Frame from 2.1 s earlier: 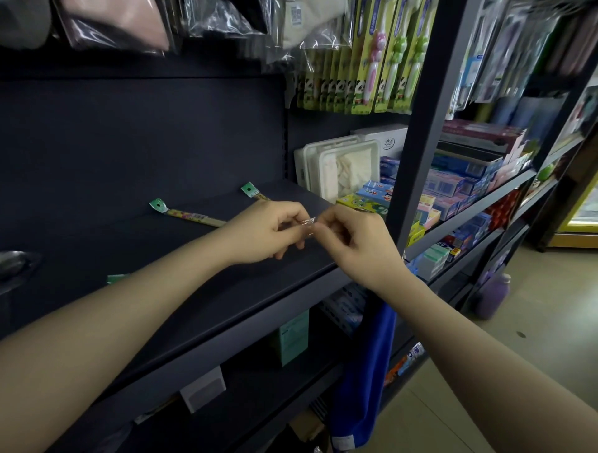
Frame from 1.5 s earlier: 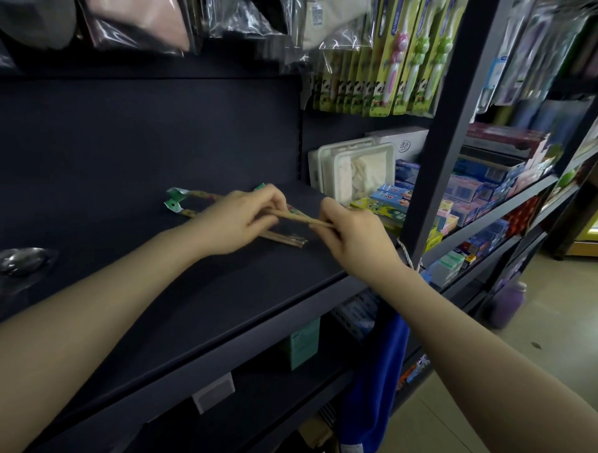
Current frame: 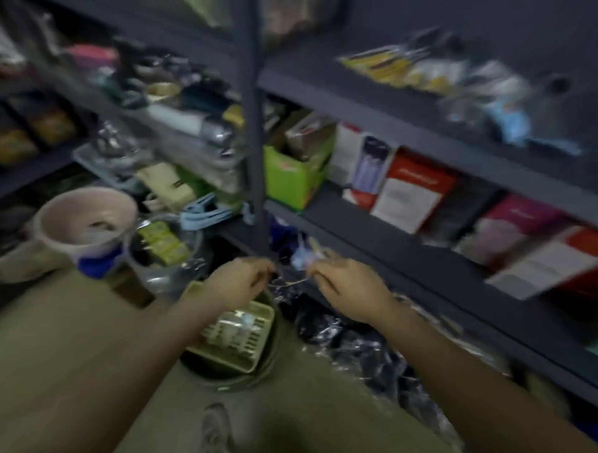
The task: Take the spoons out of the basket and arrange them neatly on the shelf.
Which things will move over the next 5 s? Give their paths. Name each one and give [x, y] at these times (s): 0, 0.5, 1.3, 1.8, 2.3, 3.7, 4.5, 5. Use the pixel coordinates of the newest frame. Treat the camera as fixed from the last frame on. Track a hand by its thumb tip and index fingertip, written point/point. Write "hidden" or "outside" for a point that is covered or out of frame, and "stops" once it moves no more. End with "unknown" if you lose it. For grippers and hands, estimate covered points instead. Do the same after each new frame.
chopstick pack with green tag: hidden [232, 317] [226, 317] [231, 308] [220, 299] outside outside outside
spoon in yellow card pack: hidden [221, 328] [221, 328] [231, 338] [225, 325] [486, 46] [515, 57] [515, 57]

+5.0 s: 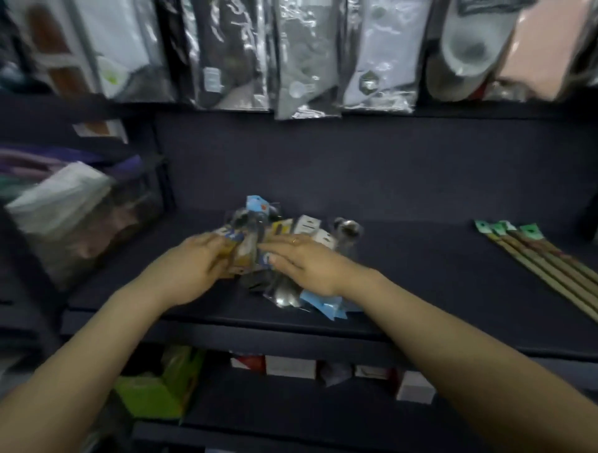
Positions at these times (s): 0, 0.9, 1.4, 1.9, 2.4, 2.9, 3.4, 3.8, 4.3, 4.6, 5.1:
spoon in yellow card pack: hidden [239, 249] [242, 254] [180, 222] [169, 226] [161, 226] stops
spoon in yellow card pack: hidden hidden [257, 249] [253, 251] [247, 246] [190, 230] [189, 224] [185, 229] stops
spoon in yellow card pack: hidden hidden hidden hidden [261, 258] [261, 258] [267, 259] [267, 249] [207, 238] [212, 234] [210, 228]
spoon in yellow card pack: hidden hidden hidden hidden hidden hidden hidden [260, 254] [261, 251] [259, 245] [223, 226]
left hand: [236, 262]/[230, 249] [253, 261]/[232, 234] [236, 243]/[241, 234] [173, 235]/[169, 219] [172, 224]/[177, 213] [194, 246]/[196, 245] [194, 239]/[194, 225] [238, 231]/[234, 222] [210, 230]/[207, 217] [213, 227]/[210, 219] [216, 255]/[222, 234]
right hand: [270, 257]/[261, 243] [258, 212]/[265, 204] [250, 215]/[252, 211] [248, 214]/[248, 209] [244, 199]/[244, 204] [224, 211]/[223, 205] [249, 231]/[246, 224] [276, 200]/[274, 196] [272, 218]/[281, 215] [270, 206]/[277, 209] [249, 198]/[246, 201]

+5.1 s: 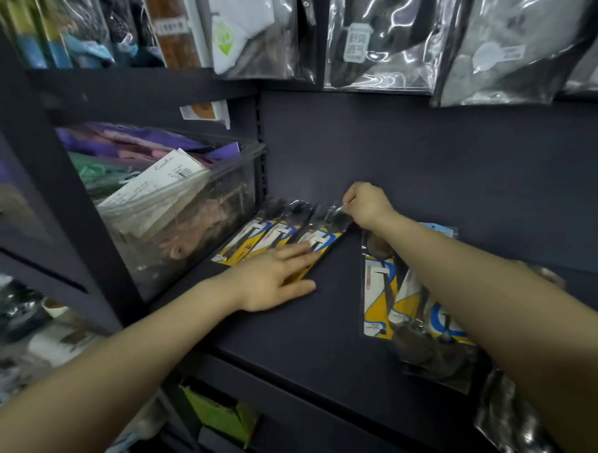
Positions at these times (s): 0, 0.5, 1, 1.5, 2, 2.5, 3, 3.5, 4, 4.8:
spoon in yellow card pack: [322, 241] [335, 247] [334, 255] stops
spoon in yellow card pack: [378, 285] [379, 284] [358, 249] [227, 275] [217, 274] [213, 269] stops
spoon in yellow card pack: hidden hidden hidden hidden hidden hidden outside outside outside [521, 346]
spoon in clear bag with blue tag: hidden hidden hidden [443, 256] [443, 256] [443, 256] [443, 256] [465, 232] outside outside
left hand: [314, 284]/[319, 250] [338, 295]/[342, 251] [330, 261]/[338, 237] [180, 297]/[219, 296] [230, 298]/[233, 261] [341, 310]/[344, 277] [506, 311]/[450, 300] [495, 276]/[462, 253] outside [509, 320]/[518, 309]
right hand: [354, 204]/[349, 206] [370, 238]/[377, 238] [372, 205]/[380, 209] [261, 224]/[261, 231] [281, 239]/[271, 230] [411, 305]/[410, 274] [499, 267]/[506, 272] [511, 208]/[511, 214] outside [567, 392]/[498, 342]

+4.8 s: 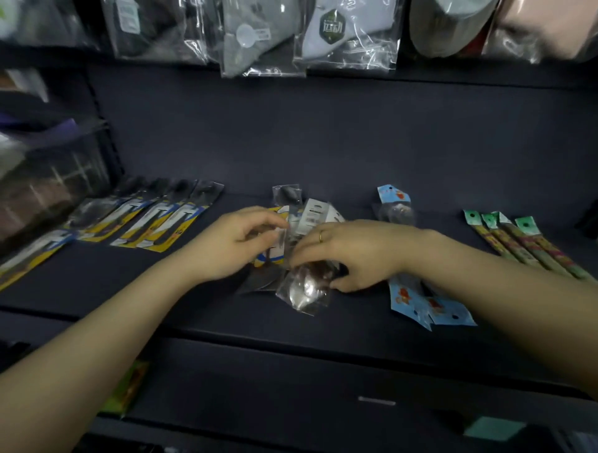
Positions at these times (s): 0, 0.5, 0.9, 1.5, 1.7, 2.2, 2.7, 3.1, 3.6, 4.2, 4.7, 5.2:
spoon in yellow card pack: [271, 252] [271, 252] [271, 252] [271, 252] [271, 252] [271, 252] [271, 252] [271, 252] [271, 252] [267, 257] [213, 215] [198, 212]
spoon in yellow card pack: [285, 210] [296, 181] [243, 259] [150, 254] [83, 263] [75, 248] [55, 252] [61, 249] [67, 253] stops
spoon in yellow card pack: hidden hidden hidden [267, 216] [178, 182] [116, 245] [112, 257] [95, 255] [104, 249] stops
spoon in yellow card pack: hidden hidden hidden hidden hidden hidden hidden hidden hidden hidden [280, 247] [290, 233]
spoon in yellow card pack: [315, 262] [317, 236] stops
left hand: [278, 235]/[292, 229] [323, 213]/[304, 158] [238, 214]/[253, 208] [162, 210]/[170, 217] [87, 233]/[96, 223] [59, 249]/[84, 229] [38, 279]/[82, 246] [37, 281]/[87, 243] [53, 270]/[91, 225] [215, 235]/[224, 214] [226, 213]/[228, 210] [184, 219]/[180, 226]
right hand: [323, 280]/[282, 256] [288, 156]/[299, 157] [299, 228]/[281, 214] [260, 210]/[258, 207] [161, 122]/[163, 111] [158, 208]/[153, 210] [119, 235]/[147, 215] [81, 256]/[124, 224] [162, 218]/[197, 202] [250, 242]/[267, 235] [243, 232]/[221, 197] [270, 217]/[296, 212]

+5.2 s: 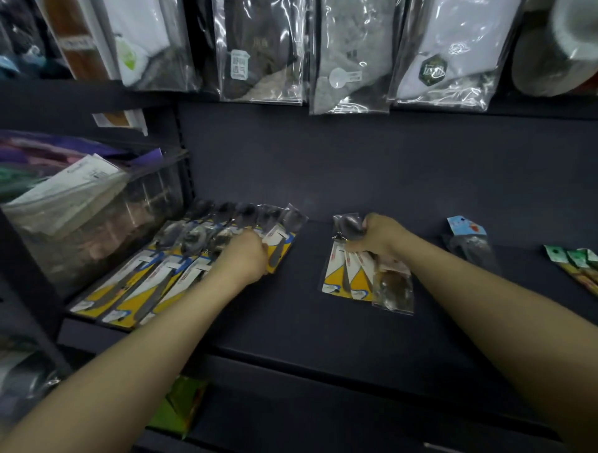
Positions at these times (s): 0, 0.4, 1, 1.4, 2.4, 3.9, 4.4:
spoon in yellow card pack: [358, 262] [358, 254] [245, 283] [229, 283] [224, 280] stops
spoon in yellow card pack: [337, 262] [337, 262] [337, 262] [337, 262] [317, 236] [259, 288] [257, 280]
spoon in yellow card pack: hidden hidden hidden [329, 270] [329, 270] [312, 251] [312, 238]
spoon in yellow card pack: [392, 276] [392, 276] [392, 276] [392, 276] [392, 276] [392, 276] [405, 266]
left hand: [260, 244]/[253, 250] [285, 268]/[280, 263] [241, 279]/[251, 260] [217, 340]/[242, 289] [312, 242]/[308, 232] [253, 347]/[276, 280] [296, 293]/[306, 261]
right hand: [339, 245]/[362, 240] [352, 232]/[366, 235] [270, 236]/[278, 221] [255, 240]/[258, 240] [312, 220]/[309, 224] [302, 265]/[313, 256] [381, 274]/[412, 254]

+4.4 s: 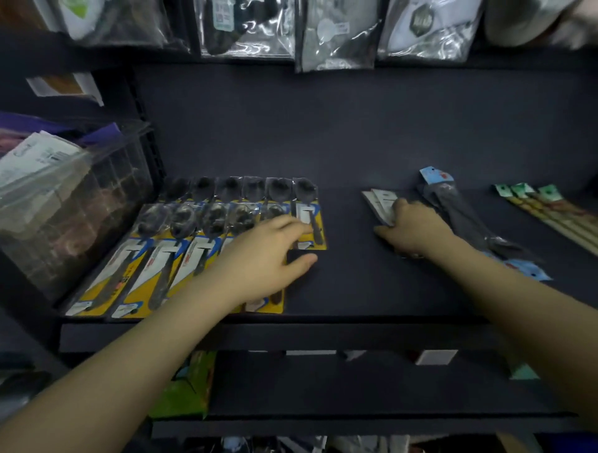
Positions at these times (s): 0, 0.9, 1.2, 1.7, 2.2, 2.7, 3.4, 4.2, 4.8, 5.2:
spoon in yellow card pack: [394, 217] [447, 191] [421, 200] [351, 249] [312, 262] [321, 256] [309, 254] stops
spoon in yellow card pack: [381, 213] [451, 192] [425, 200] [364, 248] [349, 221] [345, 214] [335, 212] stops
spoon in clear bag with blue tag: [455, 207] [455, 207] [455, 207] [455, 207] [455, 207] [455, 207] [455, 207] [459, 217] [434, 217] [382, 233]
left hand: [318, 252]/[317, 222] [414, 189]/[404, 183] [394, 205]/[384, 218] [331, 228]/[352, 240] [305, 233]/[297, 226] [338, 287]/[322, 237] [335, 283]/[327, 243] [437, 230]/[430, 210] [435, 200]/[441, 217] [384, 206]/[367, 209]
right hand: [376, 227]/[398, 206] [435, 192]/[426, 182] [432, 154]/[437, 147] [339, 189]/[337, 196] [354, 196]/[347, 193] [329, 225]/[334, 209] [320, 248]/[317, 215] [467, 226]/[475, 227] [486, 183]/[485, 140] [457, 224]/[439, 227]

